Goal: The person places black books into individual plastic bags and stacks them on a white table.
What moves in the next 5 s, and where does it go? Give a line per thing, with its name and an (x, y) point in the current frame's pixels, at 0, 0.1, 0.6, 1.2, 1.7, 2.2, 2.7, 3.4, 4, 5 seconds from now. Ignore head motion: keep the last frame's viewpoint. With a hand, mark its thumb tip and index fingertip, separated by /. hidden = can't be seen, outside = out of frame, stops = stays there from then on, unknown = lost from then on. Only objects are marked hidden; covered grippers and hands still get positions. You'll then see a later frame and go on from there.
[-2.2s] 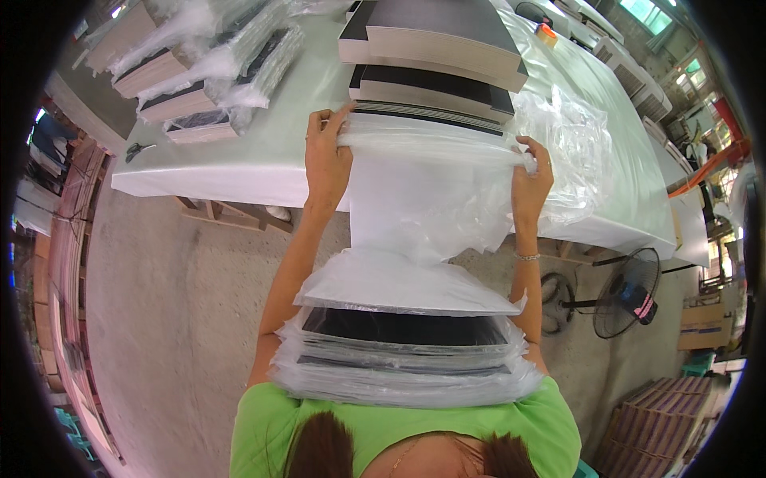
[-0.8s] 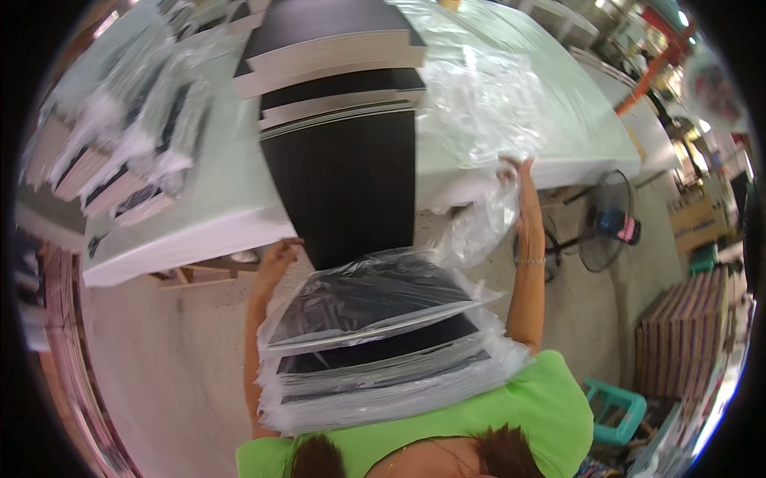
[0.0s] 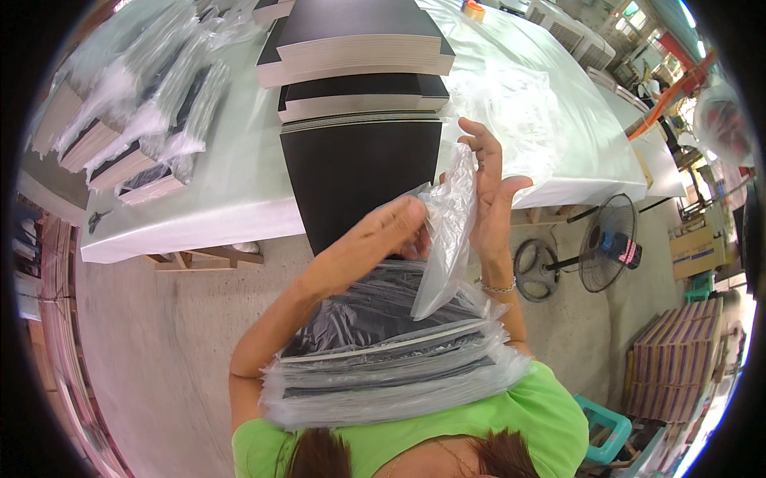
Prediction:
black and white board: (359, 177) (359, 177) (359, 177) (359, 177) (359, 177) (359, 177) (359, 177) (359, 177) (359, 177) (345, 191)
clear plastic bag: hidden hidden (427, 237) (403, 234) (404, 235) (393, 210) (397, 232) (389, 222) (387, 218) (364, 160)
clear plastic bag: (445, 233) (441, 232) (446, 230) (503, 245) (436, 238) (467, 215) (466, 271) (453, 258) (445, 249) (418, 219)
left hand: (429, 221)/(438, 223) (420, 201)/(433, 209) (407, 197)/(421, 203) (351, 182)/(360, 187) (407, 210)/(401, 212) (330, 188)/(329, 196) (360, 164)/(379, 177) (292, 182)/(331, 183) (311, 216)/(336, 215) (282, 171)/(288, 130)
right hand: (543, 180)/(463, 124) (522, 182)/(456, 128) (451, 177)/(451, 175) (559, 191)/(548, 191) (430, 211)/(406, 194) (477, 166)/(473, 157) (453, 218)/(437, 215) (496, 200)/(458, 182) (509, 184)/(490, 184) (473, 164)/(465, 127)

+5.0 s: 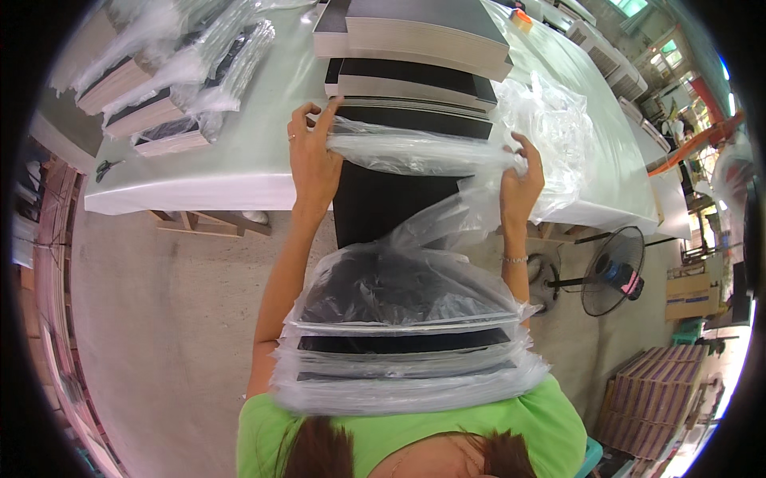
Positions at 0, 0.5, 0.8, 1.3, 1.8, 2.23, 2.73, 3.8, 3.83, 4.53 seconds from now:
black and white board: (401, 179) (419, 204) (417, 227) (393, 280) (425, 280) (419, 293) stops
clear plastic bag: (421, 151) (419, 176) (413, 221) (391, 282) (422, 281) (419, 293) stops
clear plastic bag: hidden hidden hidden hidden hidden hidden (463, 208) (424, 214) (424, 213) (439, 212)
clear plastic bag: (455, 217) (468, 227) (494, 253) (526, 240) (560, 225) (490, 202) (475, 199) hidden hidden (547, 260)
left hand: (327, 145)/(343, 105) (307, 178)/(321, 139) (298, 205)/(320, 180) (327, 254)/(326, 247) (370, 292)/(393, 281) (498, 193)/(492, 186) (467, 183)/(465, 185) (426, 181)/(426, 192) (420, 177)/(423, 190) (440, 197)/(437, 207)
right hand: (516, 174)/(516, 138) (516, 180)/(518, 150) (513, 214)/(500, 193) (447, 270)/(444, 268) (653, 186)/(610, 144) (572, 186)/(497, 120) (501, 190)/(483, 136) (477, 202)/(480, 194) (482, 200)/(484, 194) (569, 211)/(569, 207)

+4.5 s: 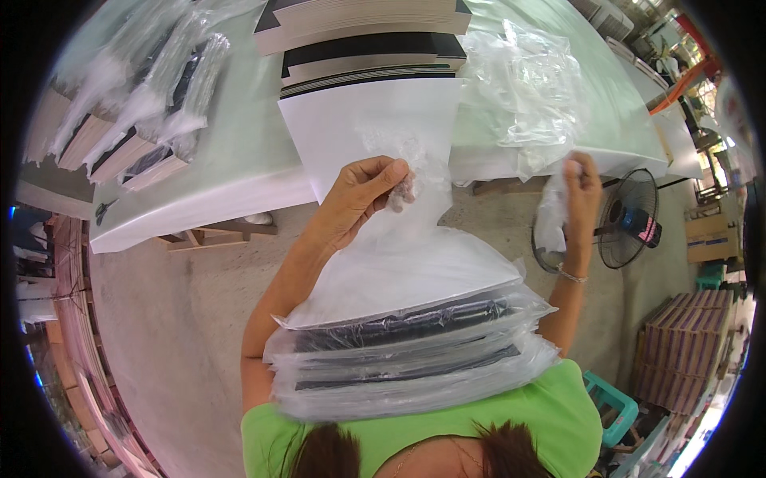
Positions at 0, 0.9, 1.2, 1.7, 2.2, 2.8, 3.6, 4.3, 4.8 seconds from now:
black and white board: (371, 137) (371, 137) (371, 137) (371, 137) (371, 137) (371, 137) (366, 182) (387, 223) (397, 282)
clear plastic bag: (407, 185) (337, 237) (338, 242) (403, 218) (325, 225) (369, 225) (355, 141) (386, 228) (396, 280)
clear plastic bag: (551, 217) (509, 204) (487, 197) hidden hidden hidden (434, 176) (487, 219) (503, 224)
left hand: (404, 169)/(406, 180) (406, 179)/(407, 186) (326, 132)/(326, 128) (369, 135)/(384, 151) (268, 143)/(282, 128) (254, 216)/(297, 170) (267, 156)/(278, 105) (306, 234)/(314, 224) (319, 232)/(322, 229)
right hand: (567, 160)/(566, 156) (426, 192)/(422, 181) (476, 143)/(476, 142) (492, 165)/(459, 160) (515, 191)/(461, 192) (522, 198)/(495, 178) (482, 103)/(474, 75) (468, 197)/(455, 198) (526, 165)/(510, 173)

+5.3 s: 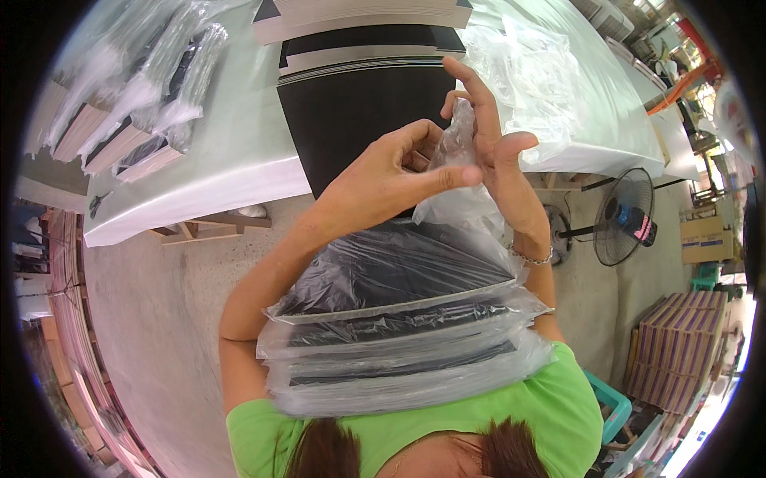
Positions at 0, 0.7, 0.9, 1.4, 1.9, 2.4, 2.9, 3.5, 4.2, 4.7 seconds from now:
black and white board: (359, 125) (359, 125) (359, 125) (359, 125) (359, 125) (359, 125) (359, 125) (359, 125) (359, 125) (362, 147)
clear plastic bag: (457, 179) (434, 183) (429, 187) (435, 191) (428, 194) (440, 156) (426, 184) (383, 159) (388, 137) (372, 108)
left hand: (466, 170)/(453, 164) (421, 137)/(422, 147) (422, 140)/(423, 152) (426, 136)/(423, 154) (423, 147)/(414, 152) (346, 123)/(346, 132) (402, 158)/(418, 154) (257, 134)/(285, 112) (292, 150)/(282, 125) (276, 136)/(285, 88)
right hand: (551, 139)/(452, 69) (489, 144)/(431, 95) (482, 148)/(427, 100) (460, 145)/(434, 110) (436, 149)/(434, 139) (508, 111)/(498, 104) (433, 141)/(429, 143) (464, 144)/(443, 152) (519, 132)/(498, 118) (479, 96)/(472, 71)

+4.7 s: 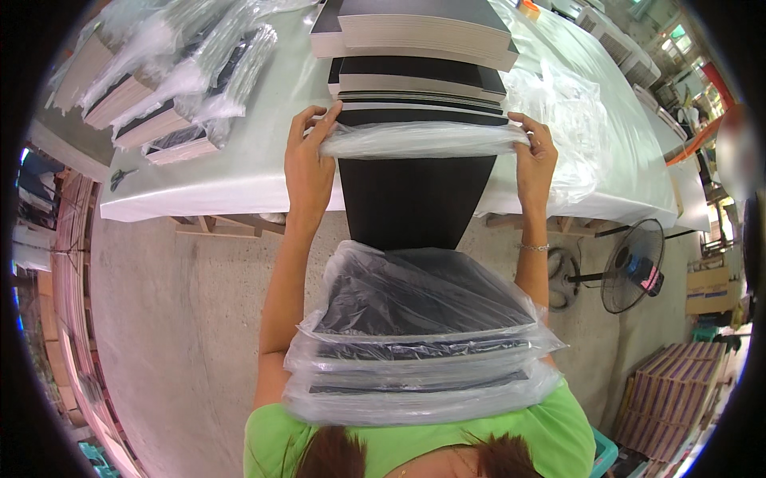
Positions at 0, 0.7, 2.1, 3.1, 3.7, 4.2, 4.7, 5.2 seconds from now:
black and white board: (416, 179) (428, 232) (404, 291) (406, 284) (411, 316) (418, 316) (414, 310) (416, 294)
clear plastic bag: (421, 140) (428, 215) (408, 294) (406, 288) (411, 317) (418, 317) (414, 310) (416, 294)
pile of clear plastic bags: (563, 131) (563, 131) (563, 131) (563, 131) (563, 131) (563, 131) (563, 131) (559, 153)
left hand: (324, 151)/(342, 105) (314, 209)/(336, 182) (346, 241)/(347, 236) (384, 362)/(423, 335) (394, 286)/(400, 275) (361, 251)/(372, 250) (353, 246)/(358, 241) (396, 240)/(406, 217)
right hand: (518, 142)/(515, 118) (539, 199)/(532, 176) (457, 247)/(457, 243) (472, 328)/(442, 330) (441, 284)/(427, 276) (463, 249)/(458, 243) (522, 137)/(536, 125) (592, 100)/(585, 103)

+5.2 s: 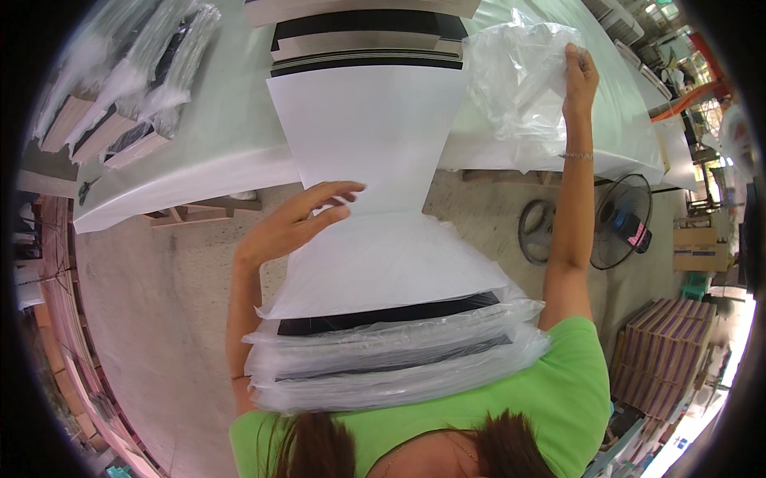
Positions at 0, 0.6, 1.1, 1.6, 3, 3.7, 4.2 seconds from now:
clear plastic bag: (517, 78) (469, 142) (418, 181) (344, 185) (323, 198) (314, 194) (333, 177)
pile of clear plastic bags: (533, 102) (521, 93) (526, 84) stops
left hand: (347, 212)/(358, 184) (421, 149)/(410, 120) (399, 130)/(399, 131) (337, 154)/(321, 107) (320, 211)/(315, 188) (337, 191)/(336, 182) (314, 200)/(288, 182)
right hand: (570, 45)/(562, 48) (563, 85)/(546, 67) (504, 103)/(544, 73) (396, 128)/(404, 80) (403, 149)/(392, 135) (403, 153)/(393, 141) (407, 147)/(407, 133)

